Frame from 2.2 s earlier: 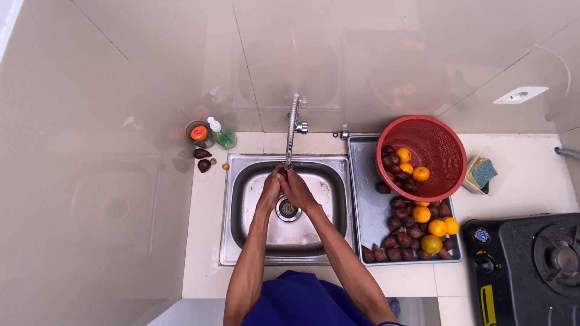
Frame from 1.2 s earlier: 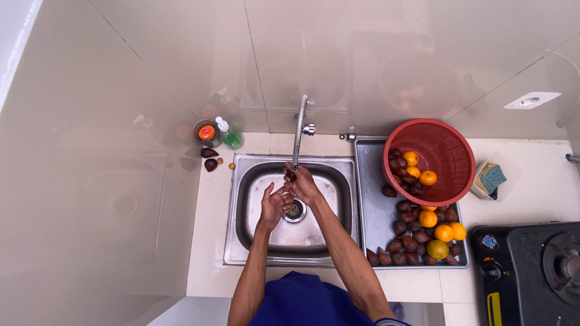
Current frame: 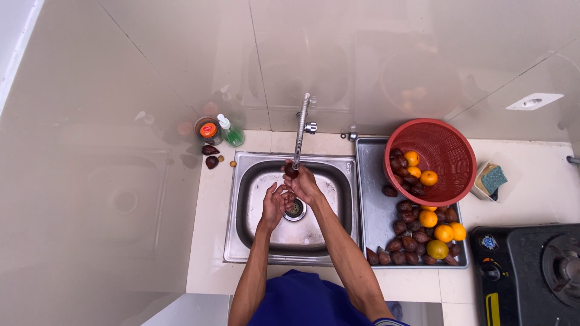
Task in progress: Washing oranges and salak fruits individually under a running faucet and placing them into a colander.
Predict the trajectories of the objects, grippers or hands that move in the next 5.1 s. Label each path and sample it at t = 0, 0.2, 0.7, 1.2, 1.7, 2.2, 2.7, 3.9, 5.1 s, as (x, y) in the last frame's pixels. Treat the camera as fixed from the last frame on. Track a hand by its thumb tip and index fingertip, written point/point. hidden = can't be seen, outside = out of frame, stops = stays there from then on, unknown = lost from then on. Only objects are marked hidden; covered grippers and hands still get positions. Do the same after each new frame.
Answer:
left hand: (275, 182)/(291, 189) (276, 182)/(291, 190) (278, 182)/(292, 190) (278, 182)/(293, 190) (278, 182)/(293, 189) (276, 183)/(291, 190) (276, 183)/(291, 189) (284, 183)/(285, 180) (294, 166)/(299, 167)
right hand: (292, 163)/(284, 160) (293, 161)/(286, 165) (294, 162)/(288, 170) (298, 156)/(289, 167) (297, 161)/(285, 166) (296, 160)/(289, 162) (297, 159)/(285, 159) (295, 157)/(290, 162) (302, 186)/(305, 165)

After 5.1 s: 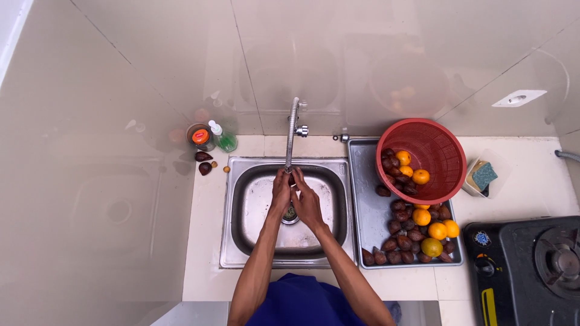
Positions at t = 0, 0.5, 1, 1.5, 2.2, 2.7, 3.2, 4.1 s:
left hand: (287, 170)/(292, 171) (296, 170)/(290, 167) (291, 168)/(288, 169) (295, 169)/(292, 166) (281, 163)/(291, 169) (277, 163)/(290, 175) (288, 168)/(294, 167) (295, 167)/(294, 171)
right hand: (296, 189)/(298, 169) (314, 221)/(313, 209) (316, 239)/(314, 231) (320, 242)/(316, 235) (322, 244)/(317, 236) stops

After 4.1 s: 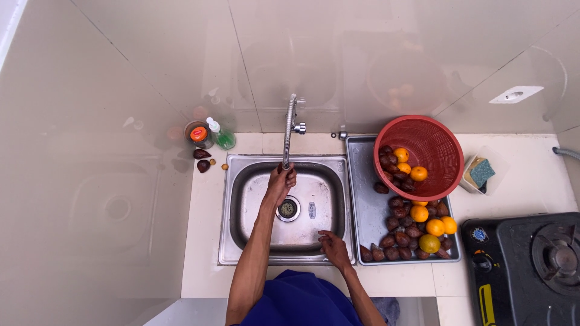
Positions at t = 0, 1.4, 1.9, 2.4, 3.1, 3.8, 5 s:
left hand: (294, 163)/(293, 168) (294, 163)/(292, 162) (293, 167)/(294, 158) (280, 160)/(291, 160) (279, 163)/(286, 168) (279, 165)/(286, 158) (291, 177)/(280, 168)
right hand: (324, 242)/(318, 233) (325, 241)/(318, 233) (324, 240)/(318, 233) (324, 239)/(318, 233) (321, 234)/(315, 229) (286, 175)/(286, 162) (286, 168)/(284, 168)

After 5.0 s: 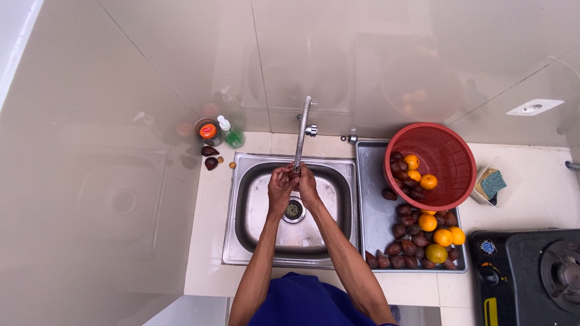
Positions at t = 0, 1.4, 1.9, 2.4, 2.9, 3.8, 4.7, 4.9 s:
dark brown salak fruit: (295, 174) (292, 171) (307, 192) (400, 181) hidden hidden hidden hidden
dark brown salak fruit: (407, 220) (407, 220) (407, 220) (407, 220) (407, 220) (395, 212) (312, 167) (306, 168)
left hand: (300, 178)/(289, 168) (272, 168)/(284, 159) (283, 195)/(291, 191) (291, 219)/(297, 220) (291, 222)/(295, 220) (294, 224)/(296, 222) (280, 212)/(284, 209) (283, 210)/(286, 207)
right hand: (295, 168)/(293, 168) (296, 160)/(289, 170) (307, 182)/(304, 188) (383, 175)/(393, 167) (433, 195)/(436, 187) (396, 207)/(397, 205) (309, 168)/(316, 157) (306, 163)/(304, 157)

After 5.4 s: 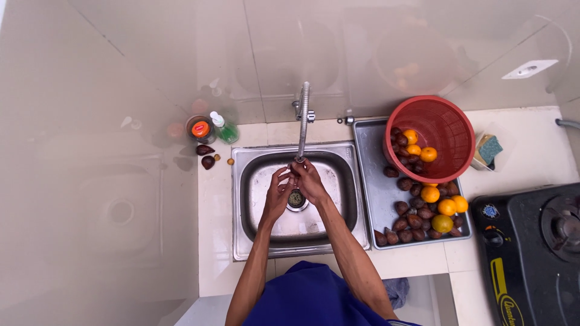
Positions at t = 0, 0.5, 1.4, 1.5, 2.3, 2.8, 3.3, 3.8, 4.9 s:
left hand: (292, 180)/(286, 167) (294, 172)/(287, 163) (303, 176)/(294, 166) (303, 174)/(293, 165) (300, 175)/(289, 159) (299, 173)/(288, 159) (303, 172)/(293, 160) (278, 171)/(277, 164) (284, 171)/(289, 169)
right hand: (293, 163)/(293, 159) (296, 161)/(292, 156) (305, 155)/(293, 160) (306, 155)/(290, 155) (298, 159)/(292, 149) (303, 156)/(290, 147) (304, 151)/(294, 153) (297, 157)/(290, 155) (291, 162)/(290, 157)

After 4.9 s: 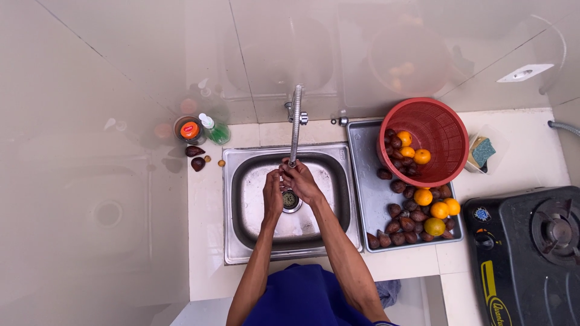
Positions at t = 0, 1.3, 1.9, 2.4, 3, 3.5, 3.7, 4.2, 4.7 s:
left hand: (275, 174)/(281, 172) (274, 175)/(283, 174) (290, 176)/(283, 168) (288, 174)/(276, 162) (287, 172)/(278, 162) (292, 174)/(279, 161) (287, 174)/(274, 161) (286, 176)/(275, 161) (281, 174)/(267, 161)
right hand: (282, 165)/(281, 160) (291, 161)/(283, 165) (295, 156)/(284, 152) (293, 159)/(283, 157) (291, 166)/(290, 156) (297, 157)/(286, 157) (288, 164)/(283, 159) (285, 165)/(283, 161) (292, 162)/(286, 158)

